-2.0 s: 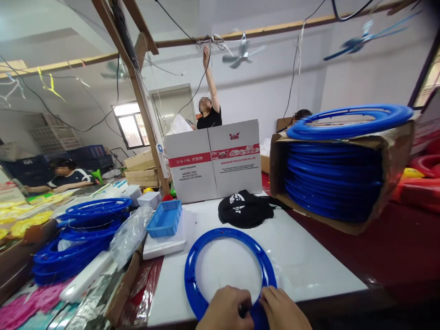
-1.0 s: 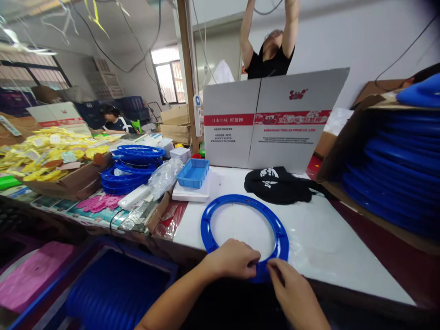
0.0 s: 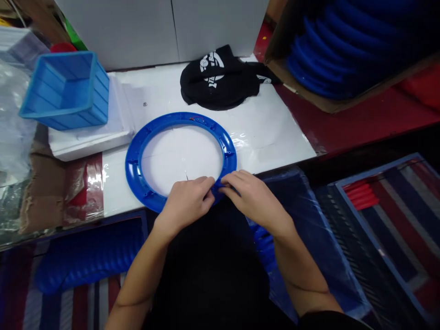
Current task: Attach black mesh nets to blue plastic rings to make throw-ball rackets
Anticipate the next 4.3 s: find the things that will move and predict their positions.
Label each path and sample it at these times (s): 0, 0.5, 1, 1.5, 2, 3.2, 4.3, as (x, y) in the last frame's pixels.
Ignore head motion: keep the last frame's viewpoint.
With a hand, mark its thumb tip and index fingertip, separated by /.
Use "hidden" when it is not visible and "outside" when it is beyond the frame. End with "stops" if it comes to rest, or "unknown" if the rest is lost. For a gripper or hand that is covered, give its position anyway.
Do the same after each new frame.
left hand: (209, 190)/(211, 191) (203, 196)/(204, 200) (213, 188)/(210, 196) (212, 189)/(209, 194) (212, 188)/(210, 195) (219, 185)/(219, 188) (226, 182)/(227, 181)
right hand: (223, 184)/(222, 189) (222, 179)/(219, 187) (222, 181)/(217, 184) (222, 179)/(222, 189) (226, 172)/(225, 177) (231, 179)/(229, 184) (239, 178)/(232, 181)

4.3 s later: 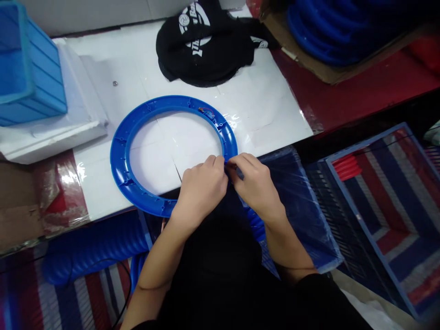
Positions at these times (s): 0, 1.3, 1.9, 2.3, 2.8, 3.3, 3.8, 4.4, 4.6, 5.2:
left hand: (219, 172)/(219, 171) (215, 188)/(220, 189) (217, 187)/(222, 188) (218, 182)/(221, 179) (219, 179)/(218, 183) (219, 179)/(220, 180) (219, 180)/(220, 181) (222, 181)/(225, 178) (221, 184)/(228, 173) (219, 185)/(227, 171)
right hand: (232, 167)/(224, 170) (233, 171)/(227, 175) (228, 168)/(222, 173) (232, 173)/(223, 175) (234, 172)/(231, 175) (233, 164)/(232, 169) (233, 162)/(234, 168) (232, 161)/(230, 171) (234, 165)/(231, 173) (235, 160)/(229, 158)

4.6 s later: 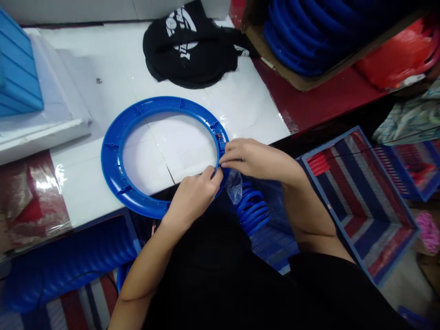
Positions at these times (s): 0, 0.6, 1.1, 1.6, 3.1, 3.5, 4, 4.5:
blue plastic ring with inner pegs: (166, 158) (166, 158) (165, 156) (166, 155) (169, 156) (166, 161) (181, 164) (185, 166)
left hand: (212, 182)/(218, 171) (210, 183)/(218, 169) (202, 188)/(211, 178) (201, 187)/(209, 178) (206, 182)/(208, 176) (200, 165)/(211, 153) (159, 108)/(159, 96) (159, 114)/(156, 98)
right hand: (224, 163)/(222, 171) (225, 158)/(219, 156) (222, 160)/(223, 165) (222, 154)/(221, 159) (231, 175)/(224, 156) (220, 176)/(218, 175) (262, 144)/(261, 153) unknown

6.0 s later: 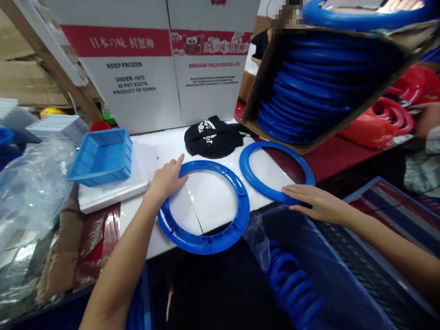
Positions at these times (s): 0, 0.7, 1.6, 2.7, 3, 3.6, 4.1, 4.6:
black mesh net with Throw Ball logo: (212, 138) (210, 139) (207, 185) (203, 210) (202, 208) (205, 206) (203, 205) (199, 209)
left hand: (183, 175)/(180, 155) (177, 180)/(179, 167) (202, 172)/(205, 177) (193, 213)/(196, 192) (174, 199)/(185, 200) (186, 202)/(186, 195) (193, 207)/(188, 196) (194, 195)/(191, 194)
right hand: (291, 201)/(280, 192) (214, 123)/(213, 124) (217, 162)/(211, 149) (211, 198)/(206, 200) (205, 200)/(189, 186) (206, 190)/(203, 187) (202, 180)/(201, 179) (267, 199)/(268, 189)

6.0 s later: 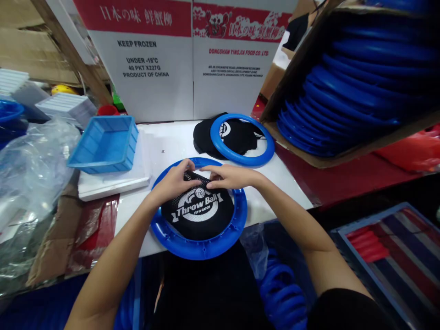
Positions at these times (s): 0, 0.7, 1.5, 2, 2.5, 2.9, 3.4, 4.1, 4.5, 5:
black mesh net with Throw Ball logo: (198, 207) (201, 203) (202, 202) (199, 203) (199, 201) (199, 198) stops
left hand: (200, 181)/(194, 172) (188, 173)/(190, 172) (190, 218)/(195, 200) (192, 171)/(195, 168) (195, 164)/(194, 168) (193, 163)/(195, 164) (192, 164)/(197, 166) stops
right hand: (206, 187)/(196, 173) (204, 169)/(205, 174) (206, 170)/(207, 174) (204, 170)/(203, 174) (206, 168)/(203, 168) stops

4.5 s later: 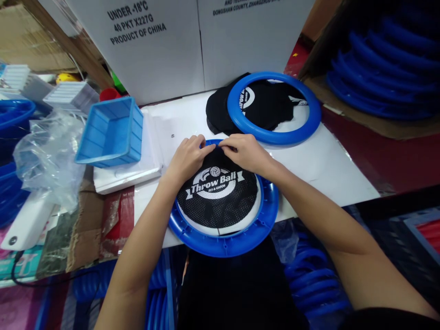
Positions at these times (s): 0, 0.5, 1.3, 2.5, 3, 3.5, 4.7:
blue plastic ring with inner pegs: (223, 198) (222, 198) (223, 199) (227, 213) (226, 213) (222, 207) (223, 202)
black mesh net with Throw Ball logo: (216, 186) (216, 186) (218, 186) (223, 197) (220, 202) stops
left hand: (204, 148)/(213, 150) (202, 149)/(211, 148) (204, 153)/(201, 156) (224, 236)/(227, 231) (207, 246)/(221, 246) (213, 250)/(221, 255) (211, 249)/(219, 252)
right hand: (223, 147)/(215, 149) (225, 150)/(216, 151) (209, 146)/(208, 149) (236, 231)/(229, 231) (237, 239)/(227, 242) (242, 246)/(231, 254) (242, 246)/(234, 256)

